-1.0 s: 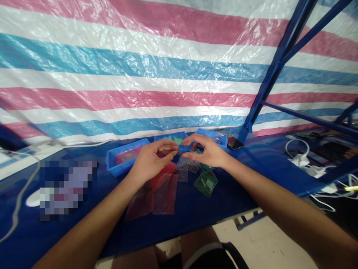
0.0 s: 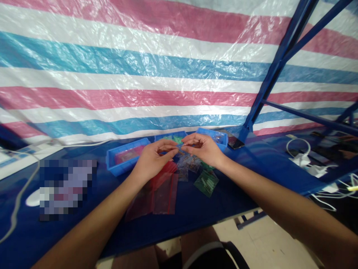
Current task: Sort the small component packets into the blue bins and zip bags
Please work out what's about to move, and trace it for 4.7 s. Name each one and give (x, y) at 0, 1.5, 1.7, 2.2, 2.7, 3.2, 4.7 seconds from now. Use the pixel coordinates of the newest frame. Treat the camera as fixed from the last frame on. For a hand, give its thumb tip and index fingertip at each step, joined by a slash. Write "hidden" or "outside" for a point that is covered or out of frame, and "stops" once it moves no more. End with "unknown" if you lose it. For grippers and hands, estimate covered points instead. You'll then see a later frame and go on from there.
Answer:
small clear component packet: (180, 149) (180, 148) (181, 147) (178, 145) (211, 126) hidden hidden
small clear component packet: hidden hidden hidden hidden hidden (188, 160) (180, 148)
left hand: (180, 151)/(178, 147) (180, 152)/(176, 141) (181, 156)/(182, 143) (178, 148)/(177, 144) (175, 147)/(173, 138) (176, 147)/(174, 140) (177, 154)/(178, 143)
right hand: (182, 150)/(183, 144) (183, 151)/(182, 142) (185, 147)/(184, 140) (180, 149)/(181, 149) (204, 129)/(205, 129) (191, 163)/(189, 157) (182, 156)/(180, 146)

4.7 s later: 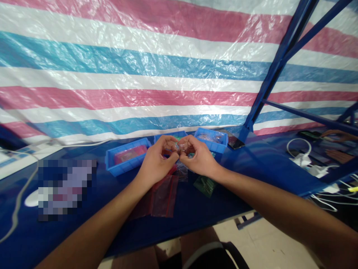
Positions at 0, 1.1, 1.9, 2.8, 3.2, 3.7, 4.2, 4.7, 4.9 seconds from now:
small clear component packet: (180, 148) (180, 148) (167, 148) (171, 149) (177, 147) (181, 149) (175, 150) (179, 151) (177, 149)
left hand: (176, 154)/(178, 143) (176, 152)/(179, 148) (171, 150)/(172, 147) (171, 151)/(174, 149) (177, 150)/(175, 147) (178, 155)/(180, 150) (176, 149)/(173, 143) (178, 154)/(180, 150) (176, 150)/(176, 150)
right hand: (181, 156)/(179, 146) (184, 142)/(178, 145) (228, 136)/(229, 131) (203, 132)/(198, 125) (178, 149)/(179, 145) (179, 148)/(180, 143) (178, 151)/(179, 149) (180, 146)/(180, 148) (179, 148)/(178, 150)

